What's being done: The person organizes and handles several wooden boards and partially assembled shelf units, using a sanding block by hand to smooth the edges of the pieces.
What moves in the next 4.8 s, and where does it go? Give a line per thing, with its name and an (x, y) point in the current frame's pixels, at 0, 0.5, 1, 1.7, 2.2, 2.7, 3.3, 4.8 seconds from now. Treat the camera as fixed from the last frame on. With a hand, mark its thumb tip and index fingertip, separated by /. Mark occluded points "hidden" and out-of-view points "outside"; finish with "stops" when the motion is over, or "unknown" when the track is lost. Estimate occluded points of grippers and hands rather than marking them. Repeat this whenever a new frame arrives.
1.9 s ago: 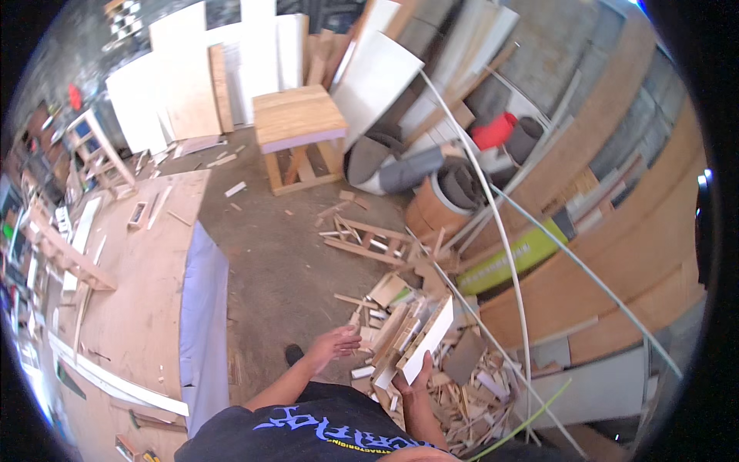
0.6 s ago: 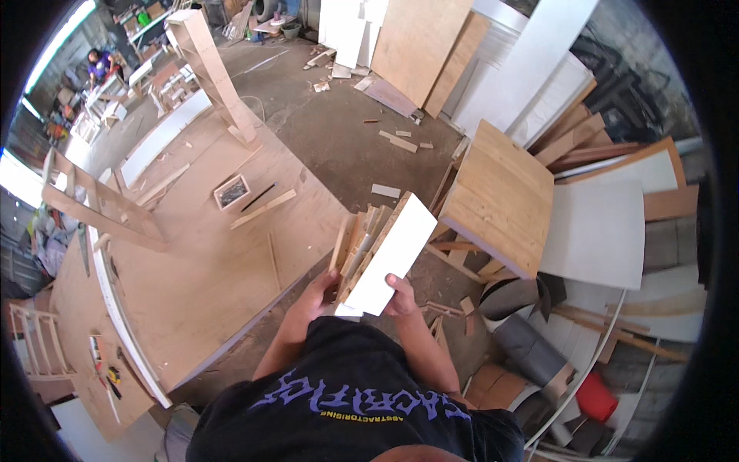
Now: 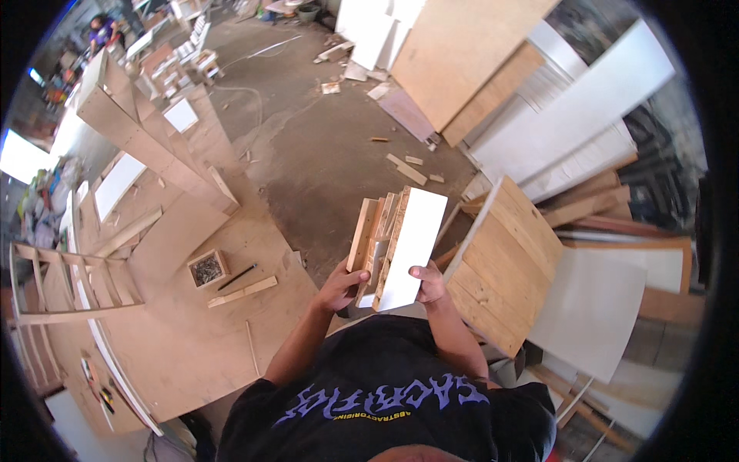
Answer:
white-faced board with rough brown back: (409, 249) (364, 182) (322, 100) (251, 46) (194, 59) (148, 72) (115, 104) (70, 213)
stack of white-faced wood offcuts: (372, 243) (333, 187) (296, 103) (233, 48) (192, 53) (143, 69) (118, 93) (88, 205)
left hand: (367, 274)/(377, 253) (357, 217)/(340, 213) (305, 123)/(292, 122) (252, 60)/(244, 66) (208, 60)/(202, 74) (158, 70)/(148, 96) (127, 98)/(126, 118) (101, 207)/(106, 211)
right hand: (411, 271)/(396, 252) (371, 187)/(357, 190) (328, 102)/(320, 109) (255, 41)/(254, 51) (197, 51)/(197, 62) (150, 65)/(151, 73) (114, 98)/(116, 106) (66, 209)/(72, 216)

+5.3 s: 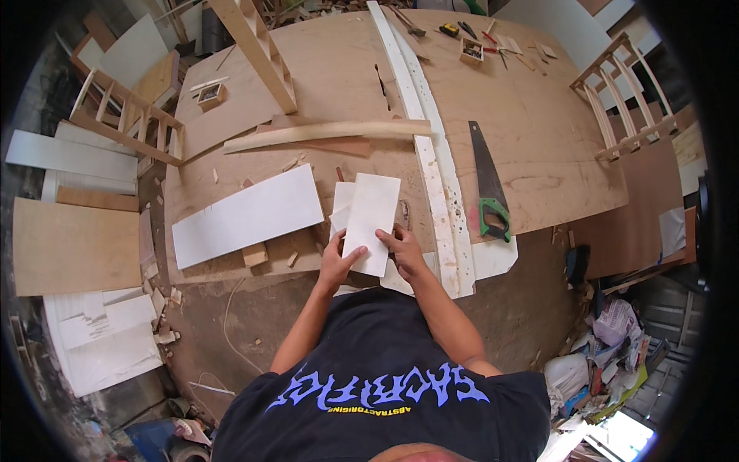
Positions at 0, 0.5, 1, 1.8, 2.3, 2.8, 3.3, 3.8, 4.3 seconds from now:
white-faced board with rough brown back: (372, 224) (346, 214) (333, 211) (378, 276) (334, 336) (240, 355) (192, 354) (154, 313) (137, 270)
small white block: hidden (386, 227) (393, 205) stops
left hand: (360, 246)/(353, 229) (335, 238)/(339, 221) (319, 239)/(323, 212) (365, 316)/(365, 282) (338, 372)/(295, 350) (252, 385)/(215, 374) (186, 378)/(193, 364) (140, 333)/(153, 324) (126, 280)/(131, 273)
right hand: (380, 231)/(378, 227) (401, 223)/(401, 218) (399, 225)/(402, 221) (371, 295)/(390, 263) (354, 345)/(343, 322) (264, 339)/(261, 318) (195, 337)/(192, 323) (155, 289)/(156, 281) (146, 263)/(150, 251)

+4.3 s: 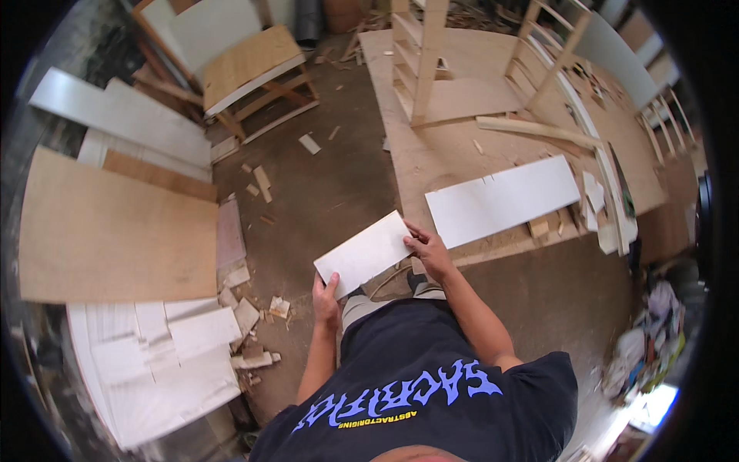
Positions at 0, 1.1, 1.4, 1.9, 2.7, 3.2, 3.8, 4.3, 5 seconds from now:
white-faced board with rough brown back: (365, 254) (513, 300) (556, 310) (613, 285) (649, 250) (640, 238) (640, 234) (625, 254) (605, 259)
left hand: (334, 273)/(334, 262) (483, 285)/(481, 275) (533, 328)/(546, 287) (596, 298)/(609, 268) (649, 255)/(642, 256) (643, 253)/(636, 245) (643, 255)/(636, 237) (633, 274)/(629, 267) (609, 288)/(609, 273)
right hand: (405, 239)/(402, 223) (545, 320)/(544, 309) (573, 323)/(571, 317) (624, 301)/(621, 295) (654, 255)/(654, 242) (643, 250)/(642, 229) (645, 233)/(637, 220) (625, 249)/(617, 245) (607, 256)/(592, 260)

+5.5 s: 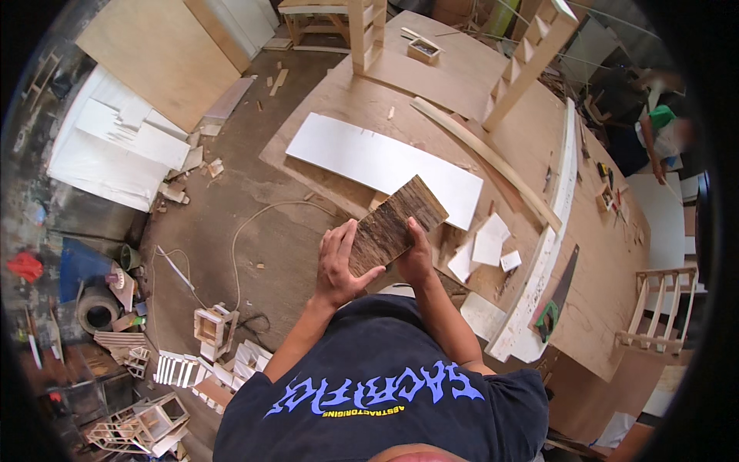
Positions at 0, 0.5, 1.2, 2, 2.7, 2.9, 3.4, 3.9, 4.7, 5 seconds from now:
white-faced board with rough brown back: (394, 225) (362, 162) (319, 151) (311, 142) (366, 184) (385, 195) (413, 212) (421, 210) (399, 192) (372, 158)
left hand: (379, 267)/(354, 222) (326, 166)/(324, 159) (267, 137)/(267, 137) (280, 151)/(287, 140) (326, 197)/(341, 175) (349, 212)/(363, 193) (373, 232)/(386, 225) (391, 234)/(396, 221) (363, 209)/(374, 205) (335, 170)/(355, 178)
right hand: (411, 219)/(394, 210) (371, 162)/(368, 155) (333, 146)/(342, 151) (341, 155)/(380, 161) (379, 187)/(424, 180) (391, 195)/(438, 181) (442, 203)/(458, 190) (445, 209)/(453, 206) (421, 190)/(426, 188) (408, 175)/(412, 173)

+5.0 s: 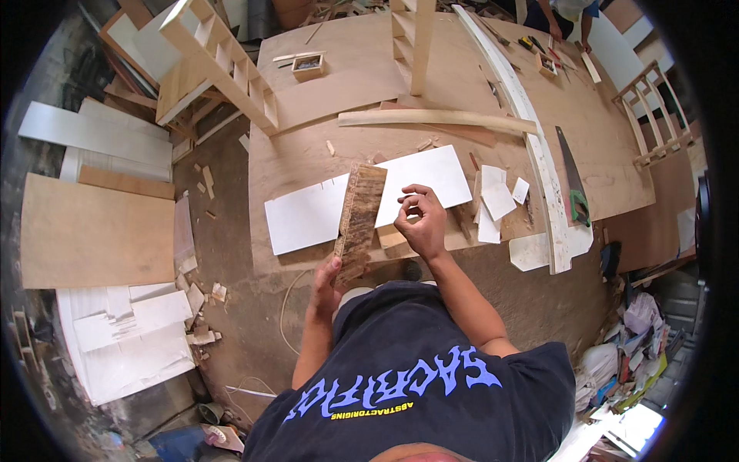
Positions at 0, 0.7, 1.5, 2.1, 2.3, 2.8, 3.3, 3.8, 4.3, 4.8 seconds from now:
white-faced board with rough brown back: (359, 221) (323, 231) (312, 236) (289, 238) (296, 239) (309, 240) (308, 244) (312, 246) (312, 244) (321, 243)
left hand: (340, 259)/(358, 246) (302, 267)/(319, 254) (288, 269)/(306, 260) (268, 265)/(290, 257) (276, 270)/(297, 263) (291, 275)/(306, 263) (287, 272)/(308, 265) (294, 279)/(311, 272) (296, 278)/(310, 268) (304, 274)/(316, 263)
right hand: (400, 209)/(402, 205) (328, 216)/(331, 214) (317, 224)/(320, 222) (312, 229)/(313, 223) (292, 231)/(292, 220) (310, 234)/(312, 230) (328, 238)/(331, 234) (312, 238)/(311, 231) (309, 245)/(308, 238) (323, 240)/(327, 238)

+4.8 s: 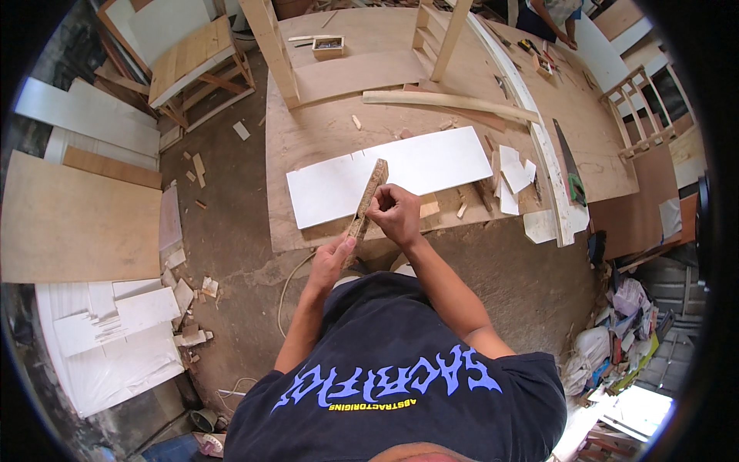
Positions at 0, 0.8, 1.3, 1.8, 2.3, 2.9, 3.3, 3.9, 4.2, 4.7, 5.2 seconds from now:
white-faced board with rough brown back: (366, 208) (336, 203) (353, 197) (344, 199) (363, 208) (430, 213) (491, 236) (524, 224) (525, 213) (530, 200) (535, 201)
left hand: (350, 240)/(356, 231) (315, 229)/(334, 223) (340, 230)/(350, 222) (333, 235)/(337, 224) (359, 246)/(342, 218) (403, 231)/(389, 215) (476, 251)/(470, 239) (498, 236)/(488, 222) (493, 218)/(483, 208) (487, 210)/(473, 204) (381, 243)/(376, 241)
right hand: (374, 202)/(377, 200) (381, 197)/(380, 192) (359, 192)/(361, 188) (351, 200)/(354, 200) (382, 197)/(384, 186) (460, 214)/(460, 205) (518, 233)/(516, 227) (538, 217)/(534, 216) (535, 211)/(537, 206) (535, 181)/(542, 173) (466, 175)/(479, 154)

